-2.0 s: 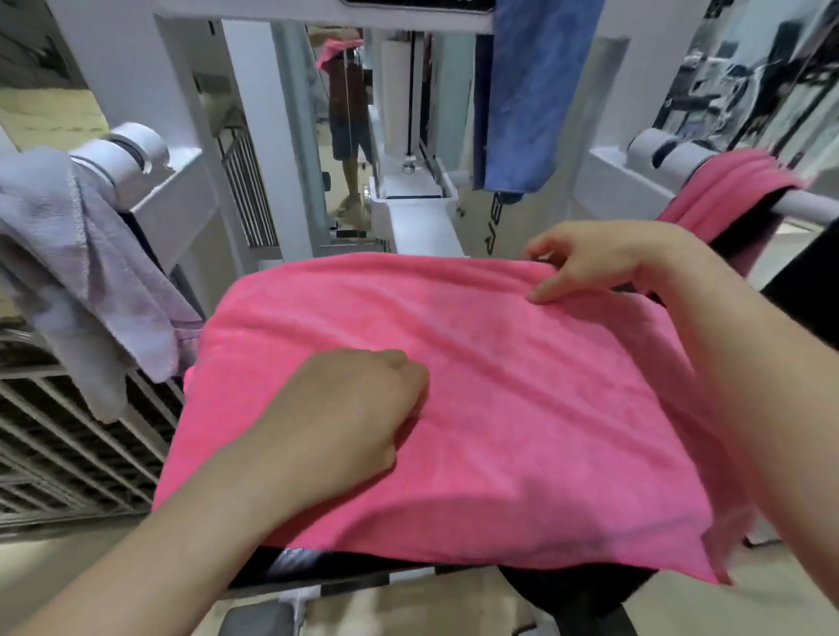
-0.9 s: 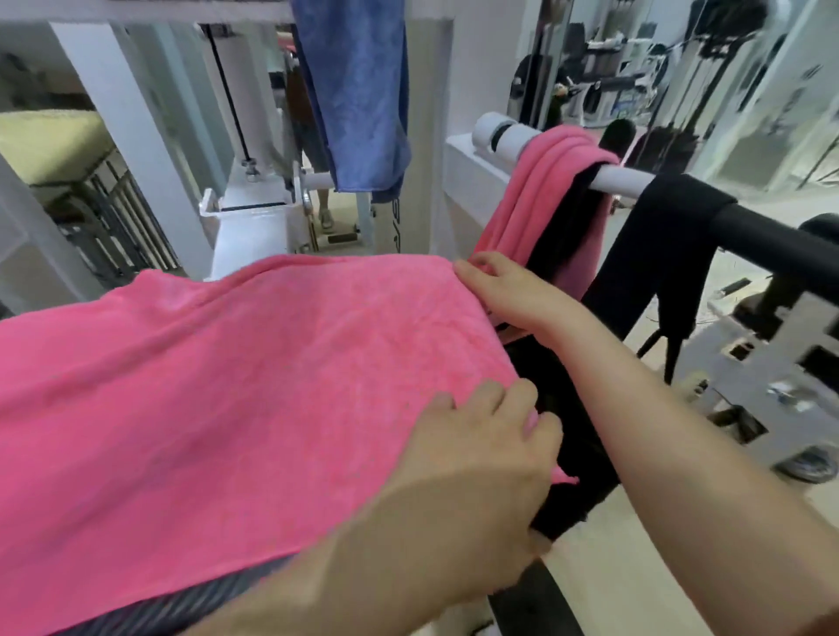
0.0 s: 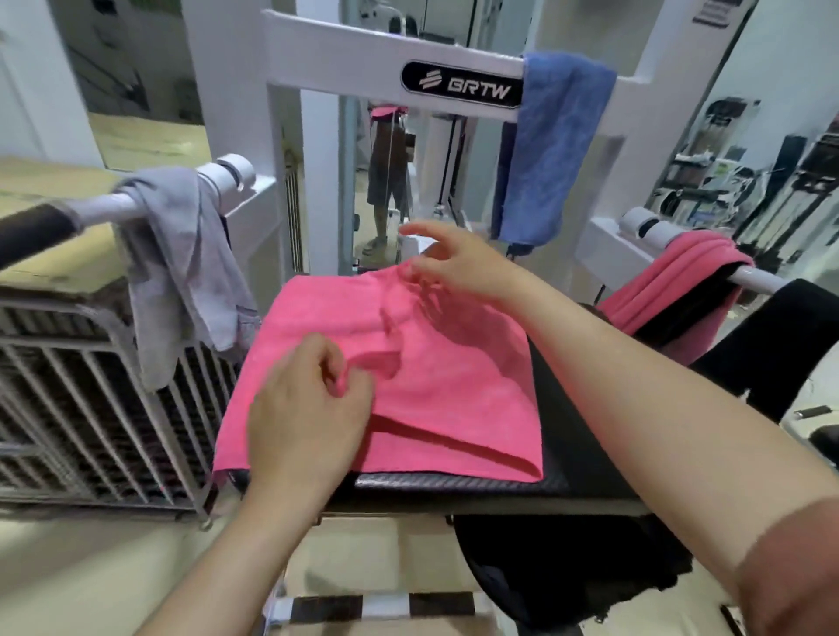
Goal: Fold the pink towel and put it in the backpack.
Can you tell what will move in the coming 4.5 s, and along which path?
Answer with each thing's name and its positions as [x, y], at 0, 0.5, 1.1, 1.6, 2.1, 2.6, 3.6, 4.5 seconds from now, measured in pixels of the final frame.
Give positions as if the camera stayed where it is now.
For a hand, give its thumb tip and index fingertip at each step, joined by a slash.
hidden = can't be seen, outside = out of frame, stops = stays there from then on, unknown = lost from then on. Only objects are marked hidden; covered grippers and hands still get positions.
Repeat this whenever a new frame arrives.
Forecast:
pink towel: [400, 374] [384, 370] [480, 425] [435, 410] [375, 402] [364, 402] [304, 352] [436, 423]
left hand: [348, 377]/[340, 378] [536, 471]/[531, 454] [461, 290]/[453, 295] [340, 305]/[302, 311] [307, 260]/[300, 241] [211, 205]/[212, 196] [107, 49]/outside [367, 296]/[356, 298]
right hand: [412, 267]/[398, 239] [510, 284]/[518, 298] [487, 300]/[501, 304] [381, 280]/[384, 283] [288, 249]/[289, 238] [359, 324]/[350, 322] [672, 101]/[632, 174] [521, 363]/[521, 347]

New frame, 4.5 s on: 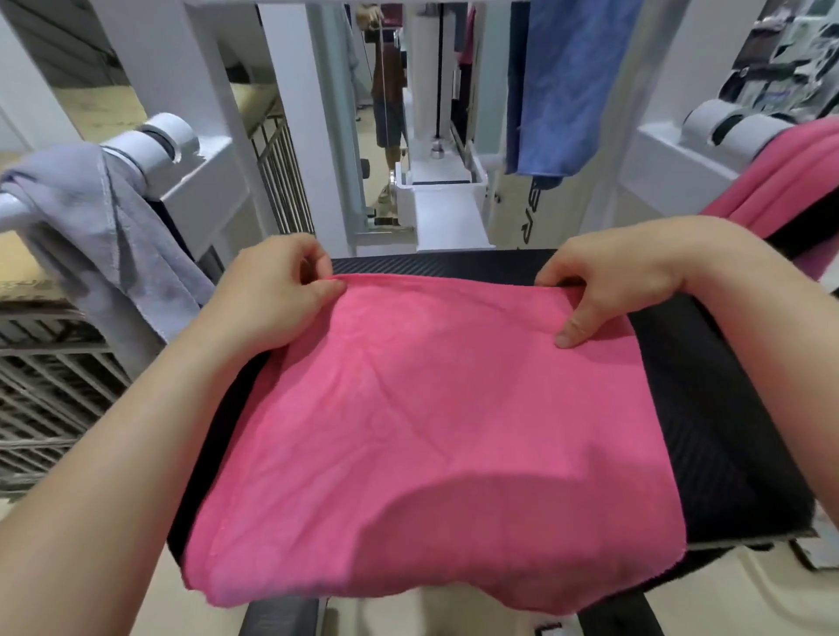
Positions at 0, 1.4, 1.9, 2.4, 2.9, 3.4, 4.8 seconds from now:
pink towel: [446, 439] [424, 360] [398, 375] [408, 393] [394, 400] [457, 464] [435, 319]
left hand: [344, 281]/[328, 287] [288, 559]/[298, 503] [232, 483]/[243, 479] [227, 531]/[239, 530] [267, 587]/[313, 513] outside [270, 301]/[311, 276]
right hand: [552, 351]/[551, 329] [294, 546]/[294, 503] [366, 481]/[351, 462] [658, 439]/[616, 431] [553, 503]/[525, 433] [717, 392]/[660, 391] [563, 285]/[557, 274]

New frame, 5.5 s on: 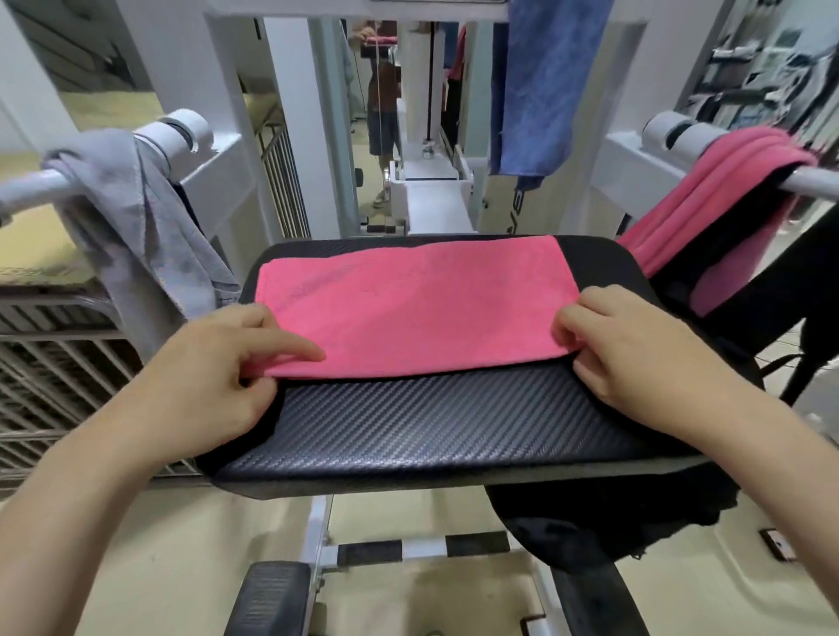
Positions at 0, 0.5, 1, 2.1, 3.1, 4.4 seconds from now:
pink towel: [417, 308] [424, 314] [401, 306] [383, 353] [343, 540] [709, 473]
black backpack: [616, 511] [616, 511] [616, 511] [616, 511] [616, 511] [633, 423]
left hand: [259, 384]/[327, 361] [325, 252]/[298, 278] [282, 295]/[307, 298] [351, 271]/[356, 265] [367, 400]/[399, 393] [518, 525]/[536, 513]
right hand: [584, 360]/[570, 350] [517, 260]/[537, 260] [473, 221]/[492, 212] [480, 308]/[503, 284] [366, 488]/[378, 350] [712, 456]/[690, 437]

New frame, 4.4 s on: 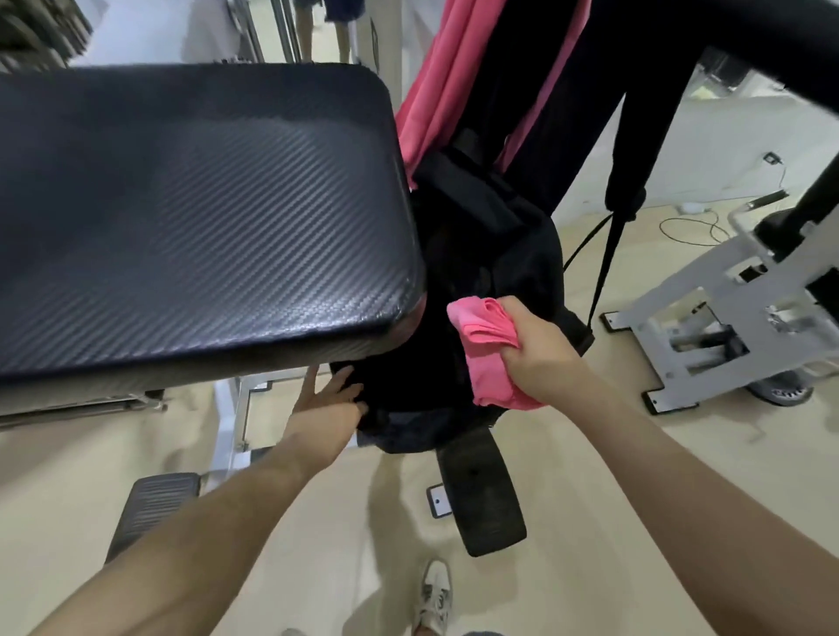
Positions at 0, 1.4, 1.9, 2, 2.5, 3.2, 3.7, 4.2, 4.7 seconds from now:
pink towel: [492, 351] [483, 458] [471, 417] stops
pink towel: [446, 72] [446, 72] [446, 72] [446, 72] [446, 72] outside [227, 116] outside outside
black backpack: [465, 308] [446, 409] [459, 352] [451, 347] [463, 316] stops
left hand: [331, 422]/[360, 408] outside [321, 550]/[329, 561] [319, 527]/[336, 532] [536, 81]/[591, 38] outside unknown
right hand: [505, 334]/[487, 317] [408, 504]/[413, 455] [487, 454]/[467, 417] [510, 419]/[489, 385] outside outside outside unknown

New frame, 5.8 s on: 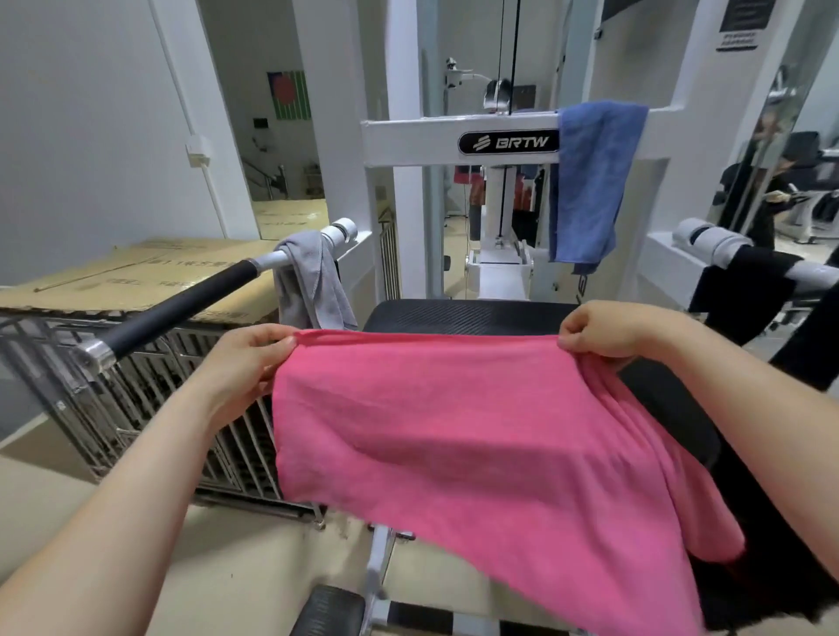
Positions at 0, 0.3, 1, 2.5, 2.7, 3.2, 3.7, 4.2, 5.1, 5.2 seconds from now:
pink towel: [492, 439] [489, 409] [490, 424] [502, 394] [503, 394] [513, 386] [482, 386] [463, 380] [499, 409] [491, 406]
left hand: [298, 346]/[311, 342] [307, 282]/[314, 285] [389, 300]/[386, 302] [712, 471]/[728, 422] [728, 446]/[734, 462] [564, 342]/[577, 372] [506, 382]/[499, 358] [576, 439]/[590, 444] [404, 302]/[403, 298] [407, 297]/[408, 306]
right hand: [558, 344]/[575, 358] [522, 295]/[533, 306] [460, 302]/[469, 300] [649, 332]/[638, 338] [641, 346]/[635, 354] [612, 261]/[616, 256] [532, 301]/[539, 298] [564, 311]/[555, 309] [446, 276]/[439, 281] [420, 286]/[415, 288]

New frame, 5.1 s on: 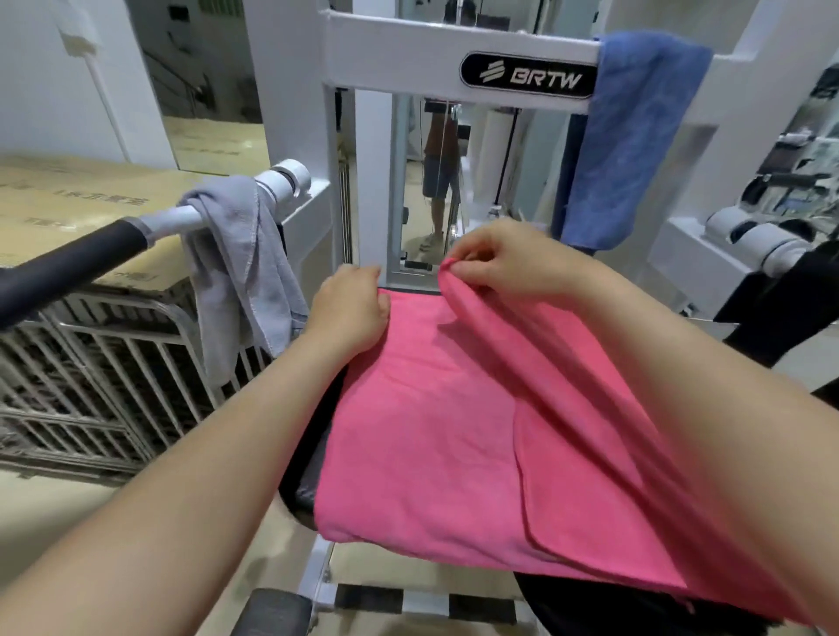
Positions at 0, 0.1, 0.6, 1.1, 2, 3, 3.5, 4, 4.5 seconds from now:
pink towel: [498, 439] [486, 436] [468, 441] [430, 410] [458, 447] [499, 398] [471, 393] [484, 389] [454, 391]
left hand: [381, 294]/[378, 287] [385, 289]/[386, 301] [369, 268]/[376, 284] [277, 234]/[287, 226] [332, 297]/[351, 306] [409, 356]/[370, 377] [387, 388]/[371, 393] [345, 407]/[379, 399] [383, 505]/[384, 485]
right hand: [449, 270]/[437, 276] [409, 280]/[403, 283] [369, 279]/[376, 278] [495, 356]/[529, 330] [554, 367]/[603, 385] [386, 324]/[396, 321] [378, 274]/[393, 274] [363, 281]/[374, 306] [422, 395]/[424, 368]

